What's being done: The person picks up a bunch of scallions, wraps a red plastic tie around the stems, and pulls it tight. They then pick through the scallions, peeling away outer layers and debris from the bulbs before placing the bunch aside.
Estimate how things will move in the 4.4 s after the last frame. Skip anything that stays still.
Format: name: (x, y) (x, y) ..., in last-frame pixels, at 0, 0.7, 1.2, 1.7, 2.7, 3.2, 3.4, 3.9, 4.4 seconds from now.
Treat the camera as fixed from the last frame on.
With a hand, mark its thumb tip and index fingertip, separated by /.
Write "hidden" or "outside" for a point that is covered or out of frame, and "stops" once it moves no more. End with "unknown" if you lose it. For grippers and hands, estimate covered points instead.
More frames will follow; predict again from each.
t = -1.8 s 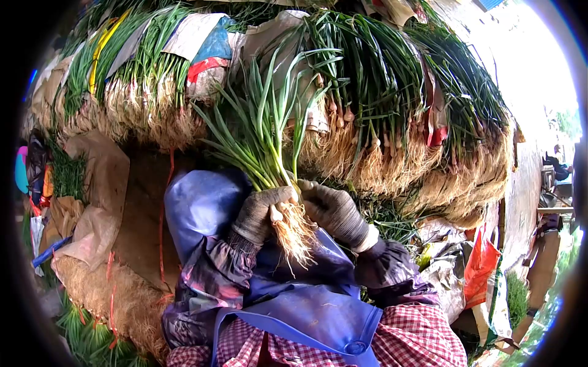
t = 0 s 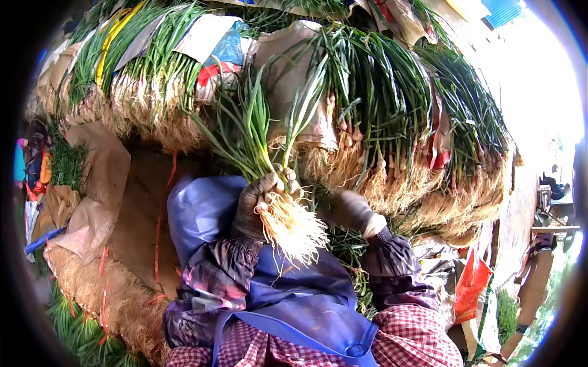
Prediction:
single scallion with white bulb: hidden hidden (319, 121) (304, 145) (304, 152) (305, 156) (306, 166) (296, 155) hidden
left hand: (270, 177)/(285, 171) (273, 182)/(281, 168) (278, 174)/(287, 167) (273, 174)/(286, 170) (282, 176)/(294, 176) (281, 185)/(293, 186) (286, 185)/(295, 190) (274, 183)/(288, 175) (280, 180)/(294, 174)
right hand: (322, 203)/(323, 200) (334, 197)/(337, 203) (319, 156)/(327, 160) (300, 170)/(290, 162) (318, 196)/(316, 182) (323, 201)/(325, 184) (298, 140)/(298, 129) (349, 157)/(356, 160) (336, 192)/(334, 189)

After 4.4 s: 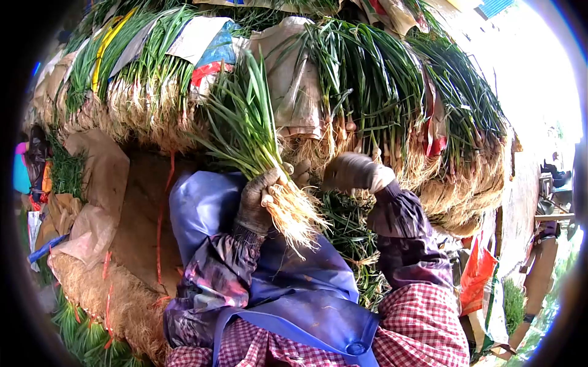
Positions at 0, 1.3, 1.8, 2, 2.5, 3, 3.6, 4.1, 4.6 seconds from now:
single scallion with pinkish bulb: hidden hidden hidden (338, 99) (339, 101) (329, 113) (311, 123) (311, 118) (309, 118)
long green scallion leaf: hidden hidden hidden hidden hidden hidden hidden (345, 145) (382, 115)
left hand: (272, 171)/(287, 164) (263, 169)/(277, 171) (263, 168)/(278, 156) (264, 168)/(282, 157) (275, 170)/(289, 155) (276, 175)/(291, 173) (271, 174)/(288, 178) (276, 175)/(289, 161) (269, 176)/(281, 162)
right hand: (331, 182)/(330, 179) (319, 148)/(317, 151) (337, 228)/(335, 224) (314, 158)/(325, 151) (340, 149)/(354, 147) (321, 175)/(329, 158) (295, 148)/(304, 153) (336, 178)/(326, 187) (399, 181)/(388, 186)

